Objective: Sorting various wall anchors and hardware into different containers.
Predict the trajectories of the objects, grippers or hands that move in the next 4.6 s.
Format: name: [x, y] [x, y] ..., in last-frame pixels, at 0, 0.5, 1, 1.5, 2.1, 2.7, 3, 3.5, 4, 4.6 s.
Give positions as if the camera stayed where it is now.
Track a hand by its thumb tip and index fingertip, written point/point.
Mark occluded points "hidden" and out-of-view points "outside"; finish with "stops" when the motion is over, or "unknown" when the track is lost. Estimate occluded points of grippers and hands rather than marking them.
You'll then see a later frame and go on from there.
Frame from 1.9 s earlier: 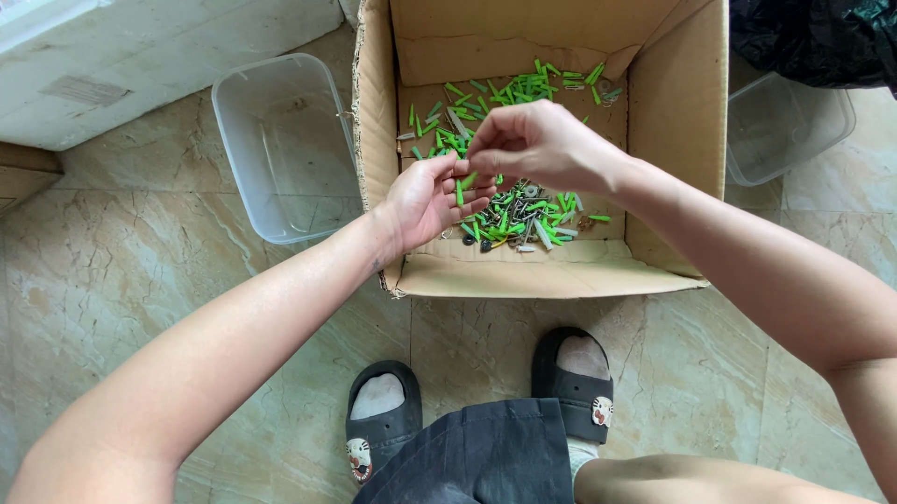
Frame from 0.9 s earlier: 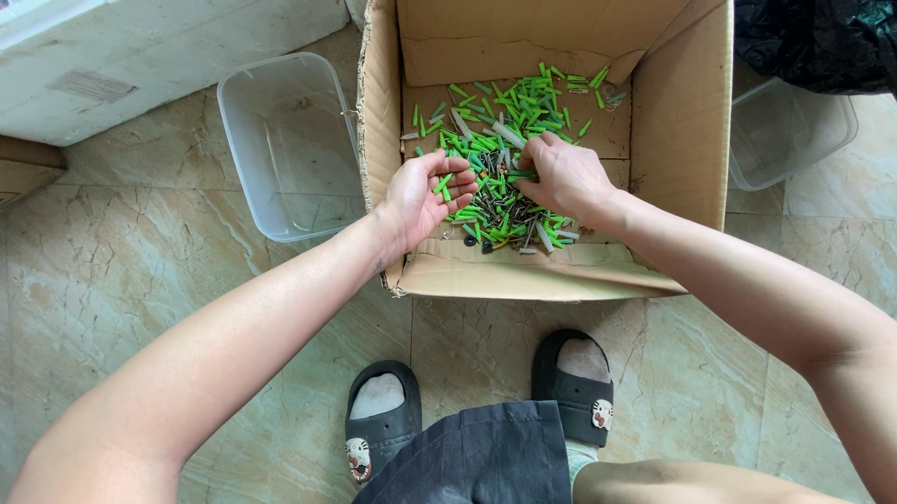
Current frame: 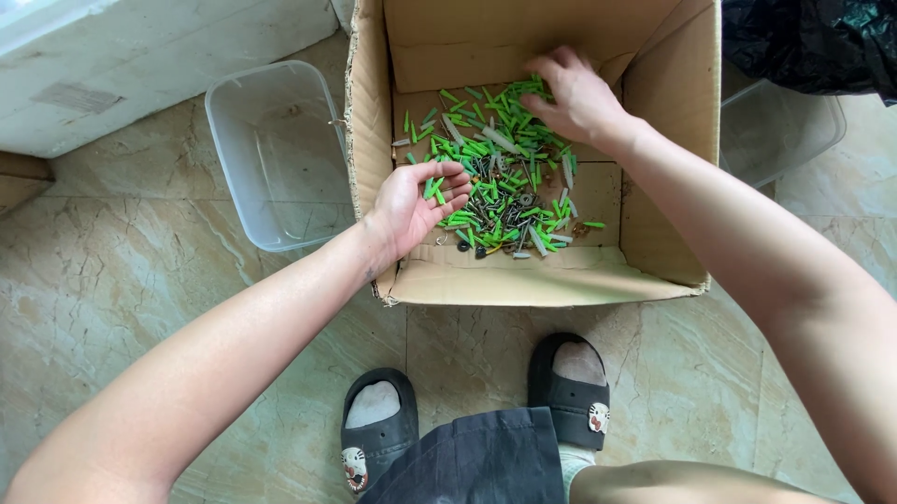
bunch of green wall anchors: [435, 189] [439, 186] [455, 182] [436, 188] [438, 183] [334, 136] [389, 142] [473, 125] [302, 119] [311, 154]
clear plastic container: [778, 130] [778, 130] [778, 130] [778, 130] [778, 130] [778, 130] [778, 130] [759, 129] [771, 144] [771, 144]
left hand: [440, 165]/[456, 167] [435, 154]/[461, 166] [441, 148]/[473, 157] [438, 159]/[457, 163] [426, 148]/[460, 155] [343, 104]/[362, 104] [387, 109]/[412, 102] [472, 91]/[495, 94] [292, 83]/[315, 81] [335, 96]/[342, 81]
right hand: [523, 106]/[524, 74] [551, 146]/[546, 137] [499, 153]/[482, 149] [544, 136]/[535, 133] [491, 147]/[494, 143] [535, 93]/[523, 94] [718, 73]/[727, 59] [749, 178]/[745, 184] [720, 100]/[736, 106] [500, 139]/[501, 125]

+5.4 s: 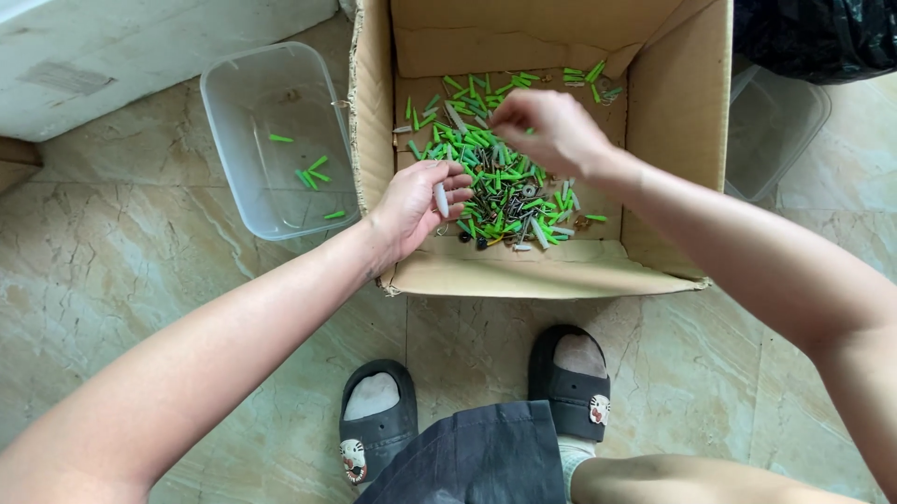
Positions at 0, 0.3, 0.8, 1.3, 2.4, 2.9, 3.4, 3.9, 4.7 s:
large gray wall anchor: [440, 199] [439, 200] [440, 199] [533, 125] [689, 47] [677, 73] [606, 102] [296, 118] [344, 151]
teal wall anchor: hidden hidden [576, 125] [555, 118] hidden [724, 70] [629, 77] [291, 93] [297, 150]
thin metal hook: hidden hidden [566, 109] [546, 96] [730, 21] outside hidden hidden hidden
left hand: [446, 163]/[460, 168] [440, 165]/[455, 170] [445, 163]/[460, 167] [545, 125]/[555, 109] [712, 61]/[704, 29] [712, 72]/[703, 26] [634, 47]/[641, 51] [278, 61]/[303, 68] [466, 130]/[472, 130]
right hand: [502, 132]/[499, 124] [609, 112]/[622, 100] [580, 106]/[575, 109] [578, 104]/[557, 98] [741, 43]/[726, 39] outside outside [534, 137]/[524, 139] [525, 227]/[506, 209]

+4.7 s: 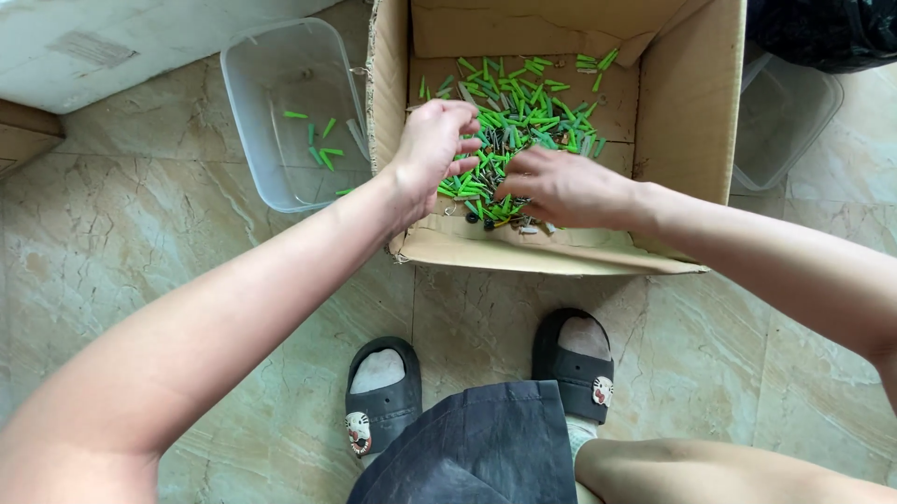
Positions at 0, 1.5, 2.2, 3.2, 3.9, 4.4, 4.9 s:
small black plastic fitting: [489, 225] [483, 223] [528, 113] hidden hidden hidden hidden
bunch of gray wall anchors: hidden [423, 202] hidden [433, 118] [422, 193] [422, 177] [442, 150]
left hand: [466, 109]/[472, 110] [434, 165]/[443, 167] [471, 143]/[474, 143] [434, 74]/[447, 76] [425, 148]/[431, 149] [423, 143]/[434, 146] [432, 109]/[453, 121]
right hand: [525, 207]/[506, 189] [501, 226]/[492, 211] [545, 122]/[542, 124] unknown

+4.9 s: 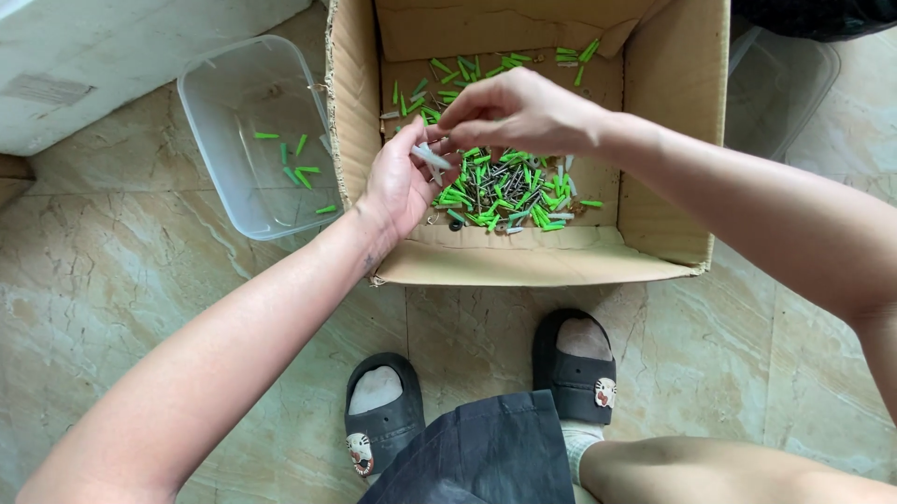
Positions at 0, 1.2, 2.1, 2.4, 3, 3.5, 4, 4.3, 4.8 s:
bunch of gray wall anchors: [432, 160] [440, 176] [406, 172] [411, 172] [293, 97] [278, 142] stops
left hand: [417, 120]/[440, 130] [425, 126]/[458, 140] [390, 137]/[413, 144] [397, 133]/[417, 141] [270, 43]/[311, 53] [230, 62]/[236, 67] [393, 94]/[408, 87] [402, 138]/[413, 128] [402, 139]/[412, 129]
right hand: [460, 138]/[448, 127] [483, 145]/[472, 119] [431, 161]/[442, 143] [436, 142]/[443, 132] [422, 82]/[414, 73] [457, 104]/[452, 94] [489, 190]/[472, 163] [558, 58]/[559, 47] [547, 88]/[557, 79]

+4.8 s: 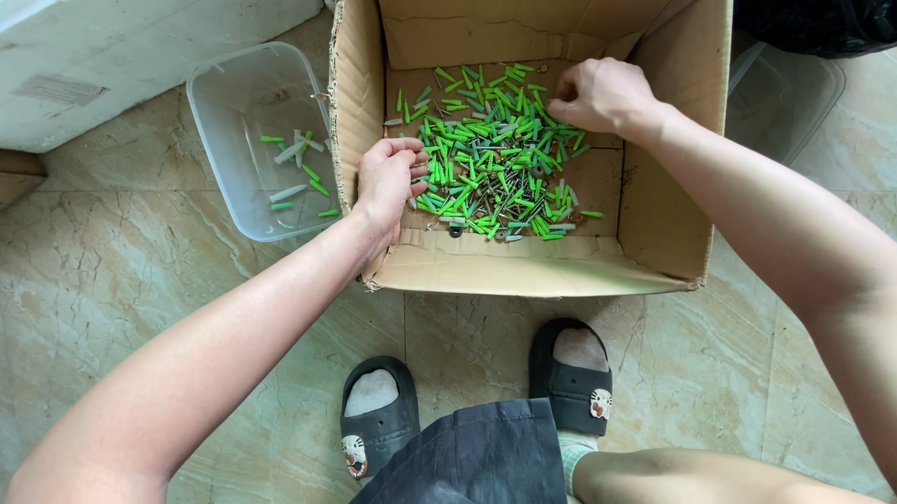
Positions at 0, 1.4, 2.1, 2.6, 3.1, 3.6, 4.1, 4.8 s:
small white wall anchor: hidden [413, 178] [408, 182] [404, 182] [405, 184] [412, 183] [439, 193] [431, 181]
black round washer: [454, 231] [454, 231] [454, 231] [454, 231] [468, 208] [485, 181] [473, 164] [463, 138]
left hand: [409, 153]/[420, 144] [405, 141]/[427, 150] [399, 141]/[423, 154] [395, 141]/[419, 153] [395, 141]/[420, 152] [402, 139]/[428, 152] [454, 146]/[469, 166] [452, 136]/[460, 150]
right hand: [554, 106]/[564, 96] [464, 171]/[462, 153] [529, 188]/[507, 164] [478, 193]/[466, 179] [472, 213]/[471, 199] [499, 178]/[480, 170] [485, 168]/[472, 131] [466, 144]/[458, 114]

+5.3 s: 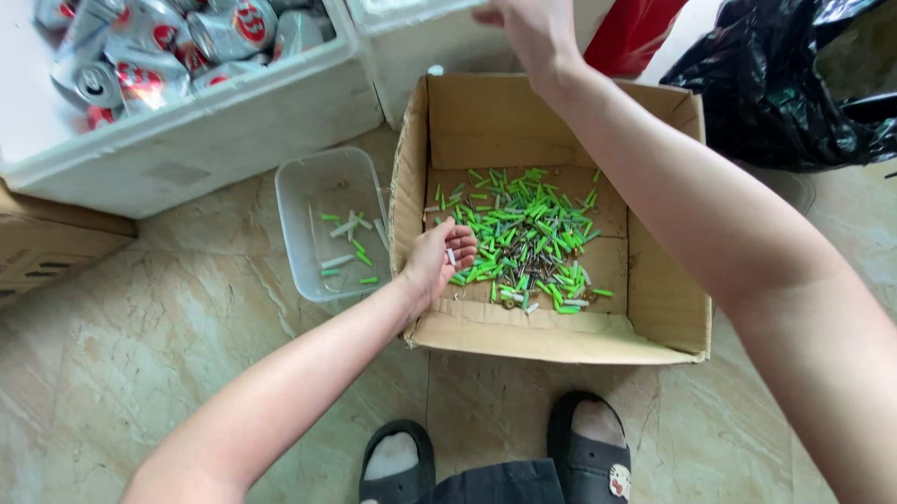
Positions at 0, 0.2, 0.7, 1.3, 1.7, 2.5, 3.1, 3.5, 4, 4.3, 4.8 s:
small white wall anchor: [451, 256] hidden hidden hidden hidden hidden hidden [464, 284] [447, 272] [445, 274] [443, 278]
left hand: [449, 219]/[466, 232] [456, 247]/[464, 250] [474, 285]/[480, 288] [483, 287]/[490, 291] [483, 288]/[492, 292] [480, 287]/[486, 291] [476, 285]/[485, 290] [467, 258]/[479, 263] [453, 244]/[460, 248] [441, 250]/[447, 253] [446, 250]/[457, 254]

